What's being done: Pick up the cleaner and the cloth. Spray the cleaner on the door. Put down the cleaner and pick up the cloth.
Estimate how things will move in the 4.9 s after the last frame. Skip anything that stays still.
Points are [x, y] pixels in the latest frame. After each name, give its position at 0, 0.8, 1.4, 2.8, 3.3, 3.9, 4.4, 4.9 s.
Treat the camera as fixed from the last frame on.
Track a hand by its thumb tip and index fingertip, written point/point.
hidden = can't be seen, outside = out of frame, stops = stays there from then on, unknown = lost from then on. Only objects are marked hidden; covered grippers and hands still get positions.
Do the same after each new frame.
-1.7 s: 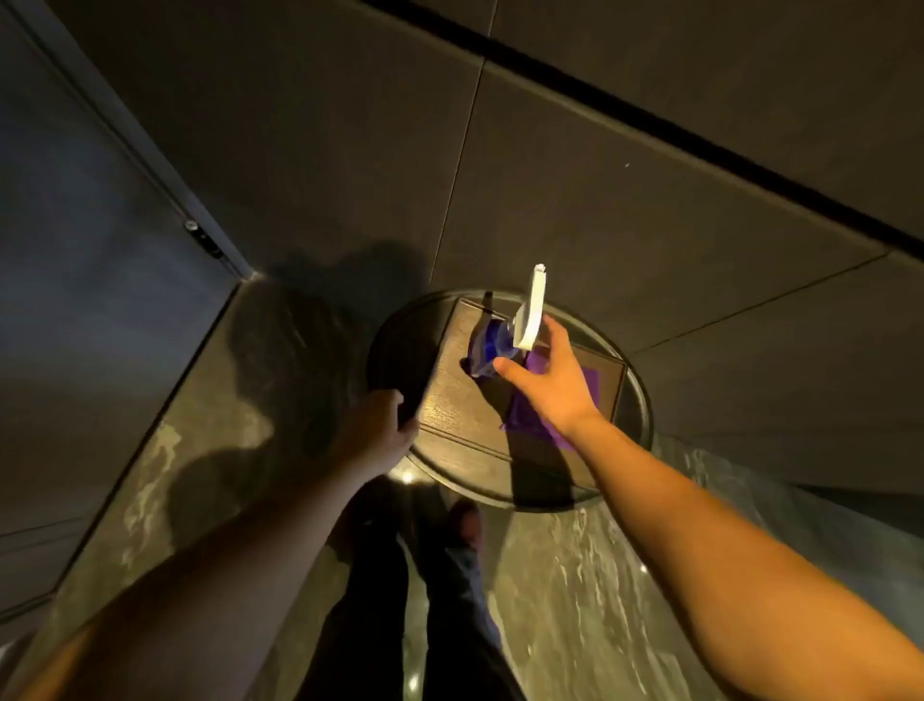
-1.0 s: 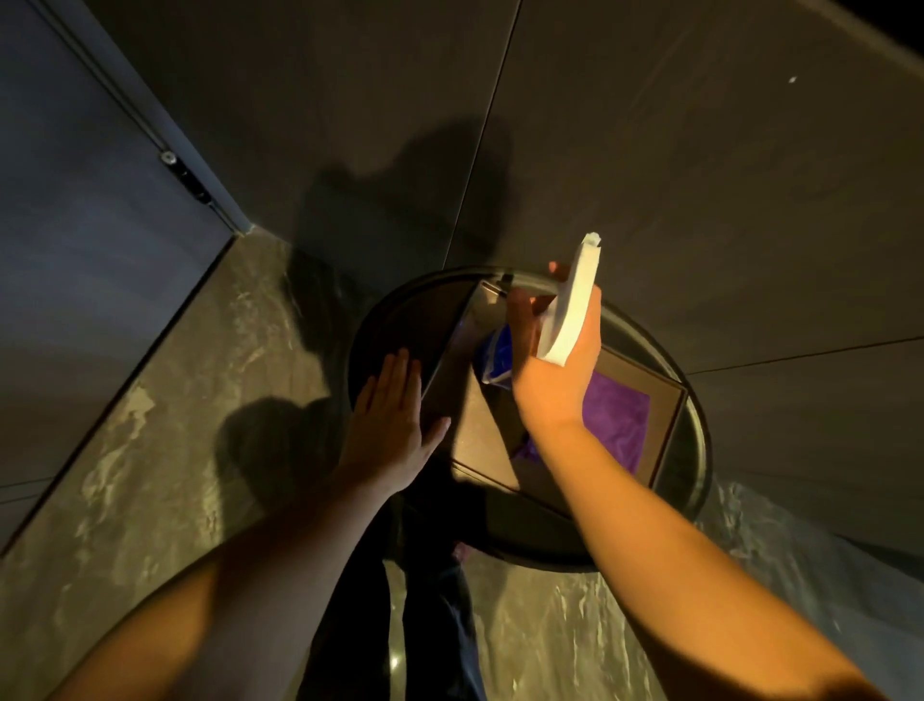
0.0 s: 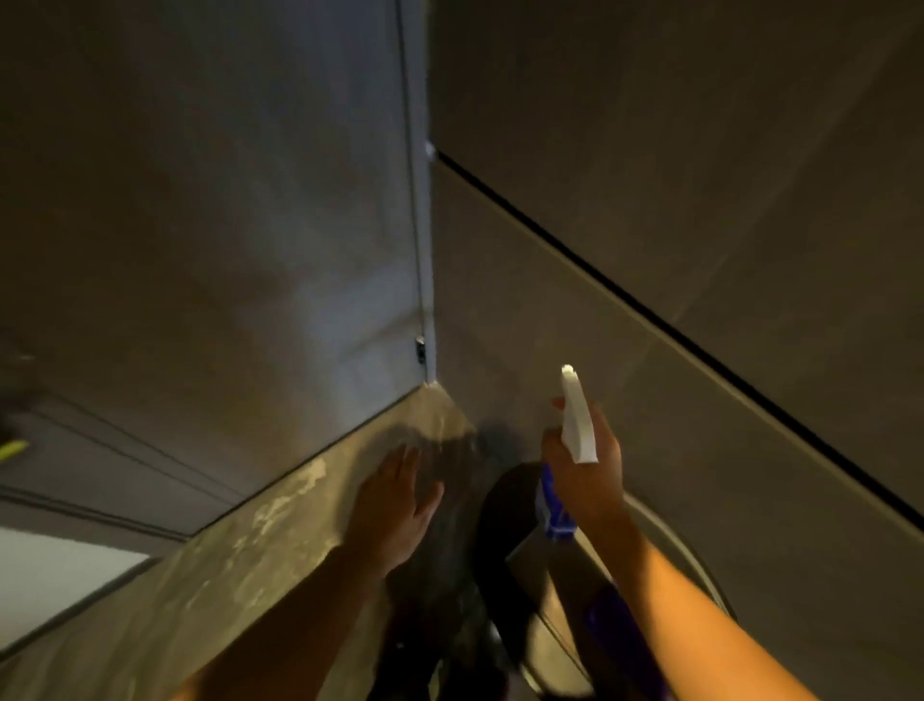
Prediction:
blue spray bottle with white trigger: [563, 477] outside outside outside [52, 125] [590, 490] [607, 495] [554, 472]
left hand: [444, 480]/[415, 444] outside outside unknown
right hand: [548, 431]/[551, 403] outside outside outside [30, 13]/outside [593, 417]/[616, 389] [599, 462]/[631, 446] [557, 450]/[576, 439]

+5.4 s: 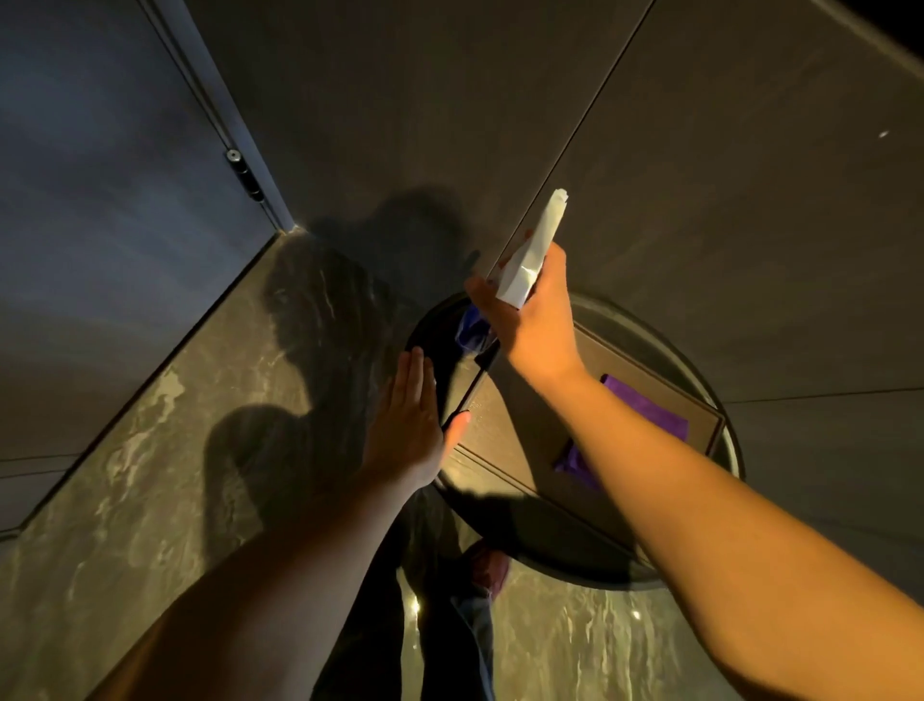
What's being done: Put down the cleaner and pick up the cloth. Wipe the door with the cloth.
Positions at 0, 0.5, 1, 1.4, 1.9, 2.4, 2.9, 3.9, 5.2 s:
purple cloth: [630, 423] [630, 423] [630, 451] [632, 459] [751, 486] hidden hidden hidden hidden
left hand: [467, 408]/[424, 359] [489, 424]/[458, 381] [637, 421]/[626, 375] [636, 425]/[621, 400] [694, 468]/[682, 445] unknown
right hand: [472, 286]/[524, 241] [645, 471]/[665, 456] [661, 441]/[684, 426] [662, 445]/[678, 432] [809, 468]/[822, 440] unknown

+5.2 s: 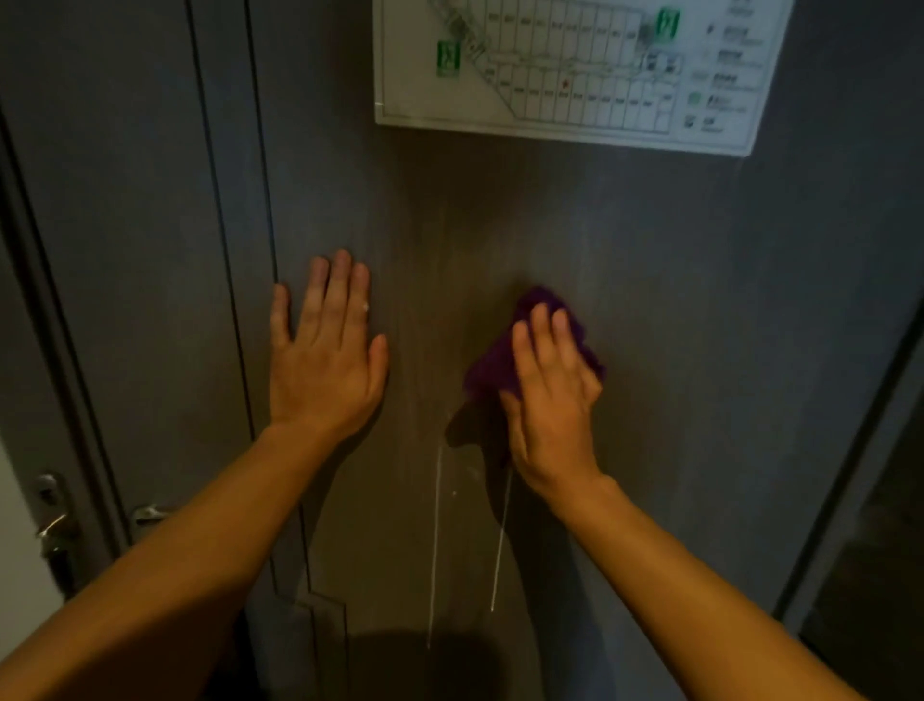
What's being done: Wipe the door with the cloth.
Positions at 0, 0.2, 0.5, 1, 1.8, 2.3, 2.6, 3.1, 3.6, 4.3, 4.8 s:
purple cloth: [531, 354] [562, 218] [544, 275] [518, 443] [452, 532] [494, 509] [482, 540] [476, 652] [429, 631] outside outside
left hand: [378, 331]/[348, 262] [381, 331]/[349, 260] [379, 333]/[349, 262] [383, 378]/[353, 314] [364, 539]/[339, 499] [371, 577]/[340, 538] [373, 618]/[344, 582] [375, 622]/[343, 593] [386, 694]/[363, 668] outside/[347, 694] outside/[346, 694]
right hand: [505, 382]/[524, 319] [521, 244]/[540, 175] [486, 306]/[499, 243] [495, 467]/[500, 411] [423, 555]/[422, 514] [477, 527]/[489, 481] [453, 554]/[455, 510] [451, 662]/[453, 622] [403, 645]/[407, 605] outside outside

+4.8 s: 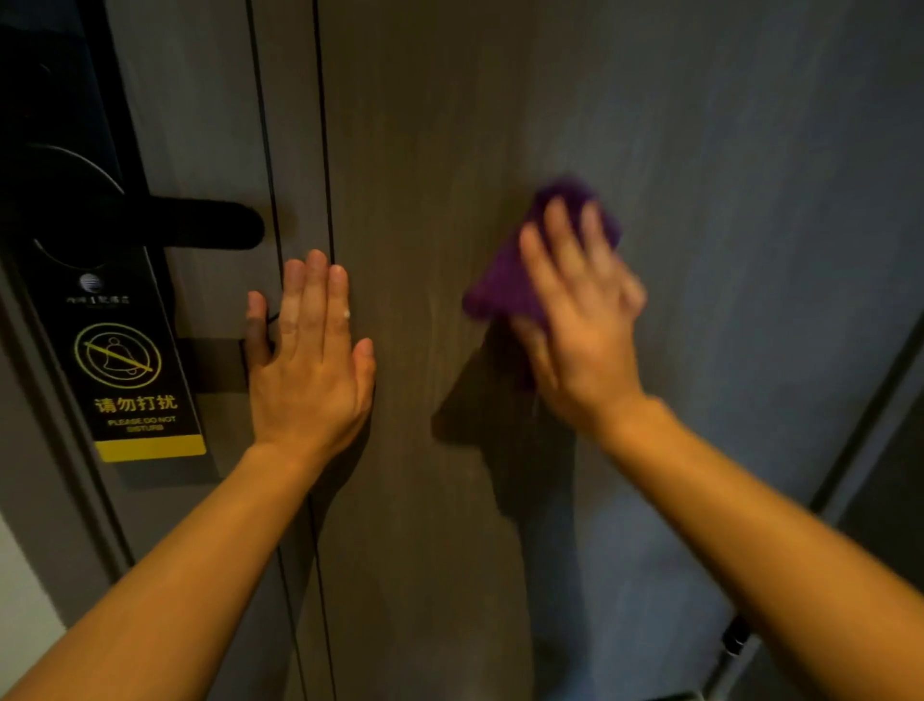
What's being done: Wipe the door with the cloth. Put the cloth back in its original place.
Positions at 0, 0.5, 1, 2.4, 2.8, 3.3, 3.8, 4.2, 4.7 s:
purple cloth: [540, 260] [555, 197] [524, 399] [495, 195] [498, 335] [667, 327] hidden hidden hidden
left hand: [358, 335]/[323, 263] [362, 335]/[323, 264] [369, 337]/[325, 264] [390, 232]/[342, 131] [386, 257]/[342, 163] [573, 304]/[545, 318] unknown
right hand: [515, 302]/[535, 225] [492, 249]/[502, 167] [488, 430]/[492, 376] [448, 262]/[453, 175] [472, 376]/[469, 313] [629, 385]/[634, 298] unknown

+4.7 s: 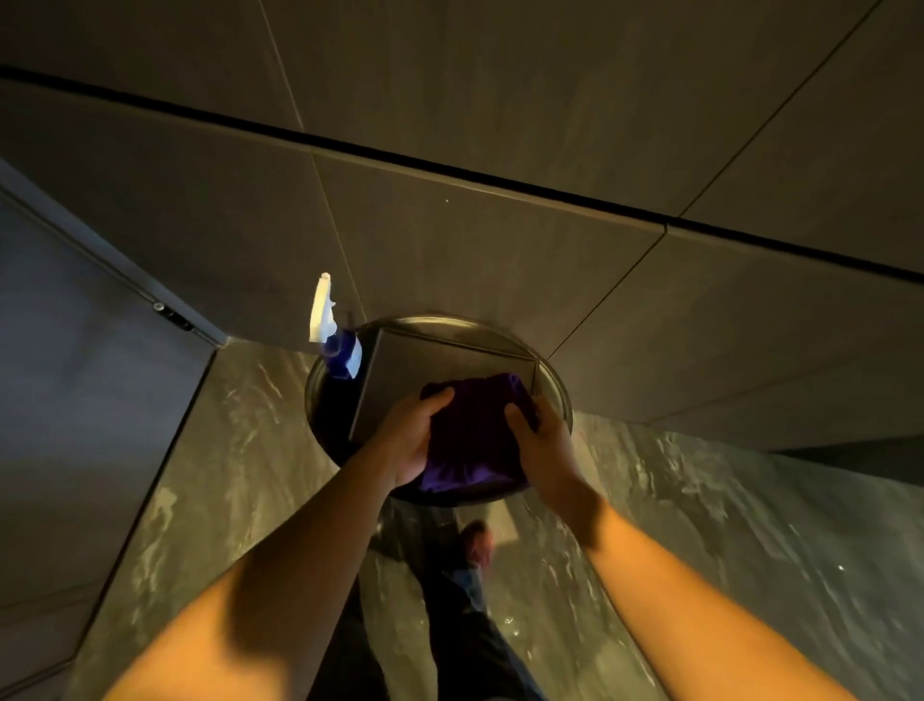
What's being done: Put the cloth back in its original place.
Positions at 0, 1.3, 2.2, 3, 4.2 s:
blue spray bottle with white trigger: [335, 341] [335, 341] [335, 341] [336, 335] [405, 342]
purple cloth: [475, 432] [497, 392] stops
left hand: [458, 394]/[468, 398] [483, 383]/[476, 350] [404, 411]/[392, 392] [359, 359]/[340, 351] [420, 364]/[391, 340]
right hand: [508, 406]/[508, 403] [509, 396]/[522, 370] [453, 406]/[476, 375] [440, 395]/[471, 367] [440, 393]/[471, 364]

